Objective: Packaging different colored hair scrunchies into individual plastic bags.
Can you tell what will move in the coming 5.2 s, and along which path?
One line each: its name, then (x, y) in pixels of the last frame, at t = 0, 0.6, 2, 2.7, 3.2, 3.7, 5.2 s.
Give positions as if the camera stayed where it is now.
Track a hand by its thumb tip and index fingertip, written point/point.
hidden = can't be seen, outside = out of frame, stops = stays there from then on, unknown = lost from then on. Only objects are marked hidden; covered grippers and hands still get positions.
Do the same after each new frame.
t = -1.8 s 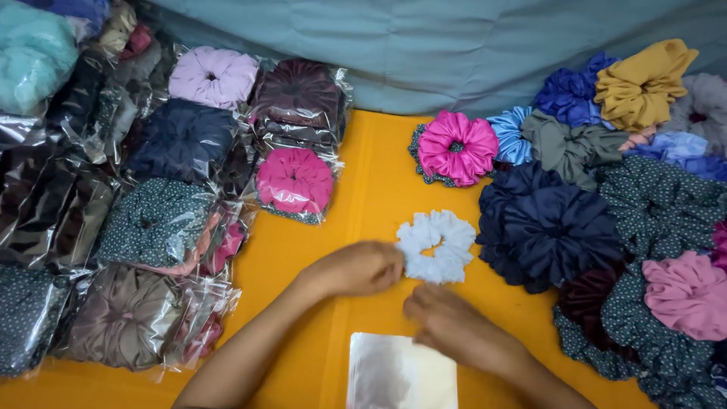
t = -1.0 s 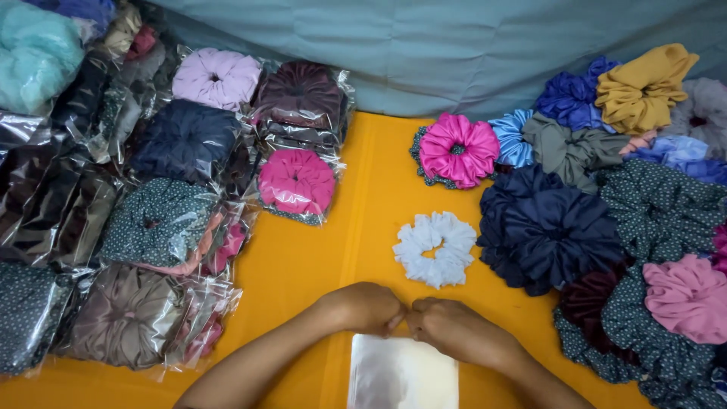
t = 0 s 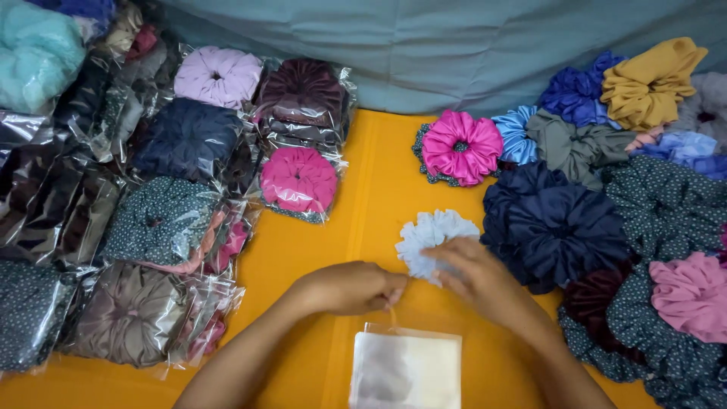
pale blue scrunchie: (436, 242) (432, 253) (409, 295) (406, 295) (419, 280) (424, 260) (424, 236)
clear plastic bag: (409, 341) (400, 260) (409, 220) (404, 216) (409, 211) (403, 205) (408, 212)
left hand: (388, 307)/(387, 308) (380, 223)/(389, 218) (400, 256)/(398, 253) (394, 256)/(414, 247) (389, 261)/(424, 246) (392, 266)/(429, 244) (397, 260)/(428, 242)
right hand: (435, 274)/(429, 259) (432, 249)/(412, 233) (417, 286)/(399, 268) (413, 287)/(418, 270) (428, 263)/(428, 251) (428, 243)/(445, 205) (410, 278)/(413, 250)

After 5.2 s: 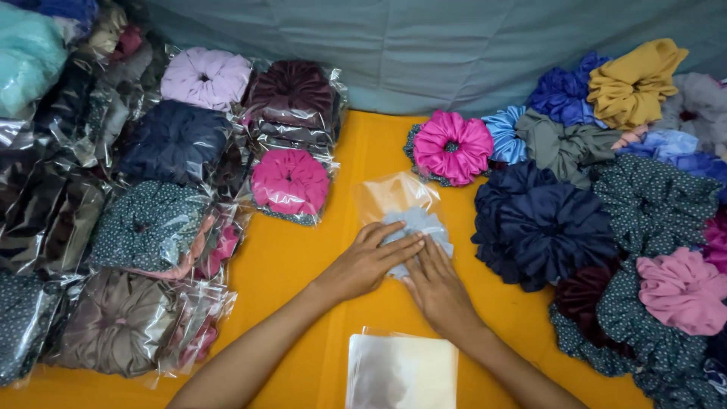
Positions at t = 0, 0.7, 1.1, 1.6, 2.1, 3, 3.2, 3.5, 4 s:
pale blue scrunchie: (416, 236) (396, 206) (395, 206) (393, 206) (398, 210) (406, 212) stops
clear plastic bag: (400, 214) (396, 216) (395, 216) (395, 217) (402, 224) stops
left hand: (389, 262)/(420, 243) (381, 265)/(418, 245) (379, 267)/(418, 246) (381, 264)/(418, 246) (413, 219)/(421, 193) (414, 230)/(424, 198) (416, 238)/(424, 200) (422, 243)/(431, 212) (420, 248)/(431, 214)
right hand: (403, 280)/(406, 251) (388, 246)/(380, 214) (385, 243)/(372, 208) (371, 237)/(363, 203) (369, 237)/(369, 203) (386, 266)/(386, 250) (380, 263)/(382, 243) (381, 269)/(377, 242) (380, 272)/(383, 248)

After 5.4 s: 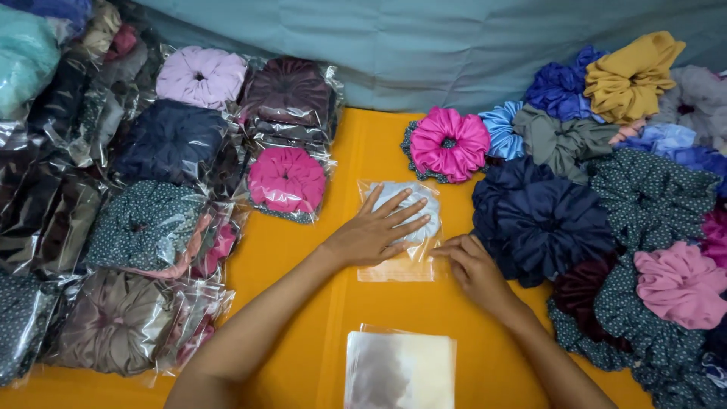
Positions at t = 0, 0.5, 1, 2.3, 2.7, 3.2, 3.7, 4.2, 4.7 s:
pale blue scrunchie: (406, 214) (406, 217) (405, 215) (410, 215) (410, 214) (410, 211) (413, 223) (407, 234) (414, 232)
clear plastic bag: (400, 231) (402, 232) (404, 219) (410, 216) (410, 215) (410, 212) (413, 222) (407, 234) (413, 232)
left hand: (409, 246)/(428, 221) (408, 250)/(428, 225) (399, 248)/(403, 249) (376, 238)/(373, 234) (382, 253)/(386, 229) (377, 238)/(385, 220) (387, 204)/(383, 201) (380, 210)/(373, 197) (413, 229)/(411, 199)
right hand: (448, 260)/(433, 254) (440, 266)/(436, 265) (441, 248)/(440, 245) (449, 239)/(447, 238) (435, 251)/(437, 232) (437, 242)/(437, 223) (452, 207)/(451, 200) (437, 210)/(440, 195) (437, 207)/(435, 192)

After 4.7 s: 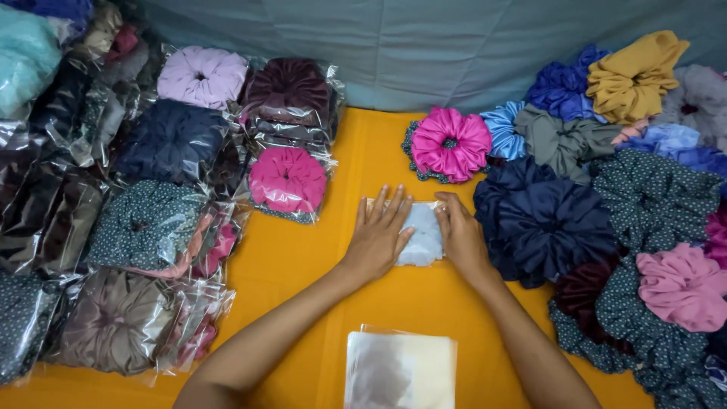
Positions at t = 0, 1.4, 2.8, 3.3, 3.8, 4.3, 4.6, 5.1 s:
pale blue scrunchie: (413, 233) (409, 236) (406, 234) (406, 234) (409, 233) (407, 233) (408, 234) (399, 242)
clear plastic bag: (412, 233) (409, 235) (406, 234) (406, 234) (409, 233) (407, 233) (408, 234) (398, 243)
left hand: (412, 229)/(411, 199) (412, 230)/(413, 202) (408, 228)/(409, 201) (408, 228)/(411, 201) (407, 225)/(411, 199) (386, 217)/(391, 209) (376, 211)/(382, 192) (374, 206)/(371, 187)
right hand: (437, 207)/(434, 192) (416, 236)/(415, 202) (413, 238)/(413, 206) (410, 240)/(413, 206) (408, 239)/(416, 203) (409, 238)/(417, 203) (413, 237)/(426, 195) (426, 238)/(432, 218)

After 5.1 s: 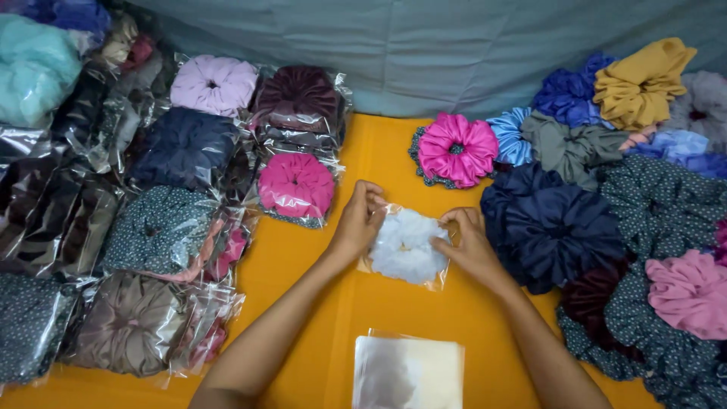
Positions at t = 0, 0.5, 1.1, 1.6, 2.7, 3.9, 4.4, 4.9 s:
pale blue scrunchie: (407, 245) (340, 205) (305, 181) (308, 179) (291, 180) stops
clear plastic bag: (406, 247) (340, 206) (305, 182) (309, 180) (292, 181) stops
hot pink satin scrunchie: (457, 149) (457, 149) (457, 149) (457, 149) (460, 143) (409, 232) (420, 229) (426, 227)
left hand: (382, 210)/(379, 190) (305, 164)/(307, 160) (291, 163)/(273, 146) (317, 175)/(291, 164) (398, 217)/(403, 202) (380, 218)/(371, 195) (389, 230)/(390, 232) (386, 247)/(391, 242)
right hand: (433, 242)/(440, 221) (373, 195)/(380, 173) (327, 169)/(338, 155) (329, 165)/(340, 155) (424, 156)/(441, 126) (393, 293)/(390, 244) (420, 264)/(408, 255) (421, 260)/(418, 254)

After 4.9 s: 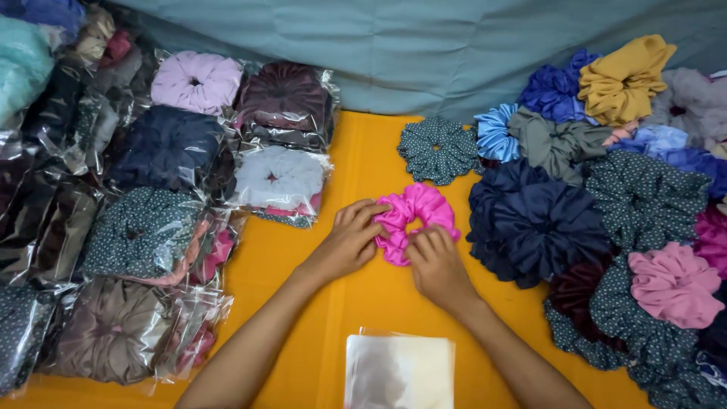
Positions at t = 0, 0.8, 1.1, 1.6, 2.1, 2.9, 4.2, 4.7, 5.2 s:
left hand: (375, 244)/(380, 240) (392, 264)/(392, 249) (392, 262)/(391, 247) (395, 262)/(398, 248) (395, 252)/(392, 249) (390, 256)/(397, 243) (386, 253)/(392, 248) (379, 247)/(395, 238) (392, 250)/(389, 247)
right hand: (411, 257)/(407, 251) (399, 274)/(397, 255) (420, 262)/(417, 250) (404, 265)/(404, 258) (404, 260)/(407, 254) (409, 260)/(409, 253) (402, 264)/(410, 249) (417, 260)/(413, 248) (392, 271)/(402, 242)

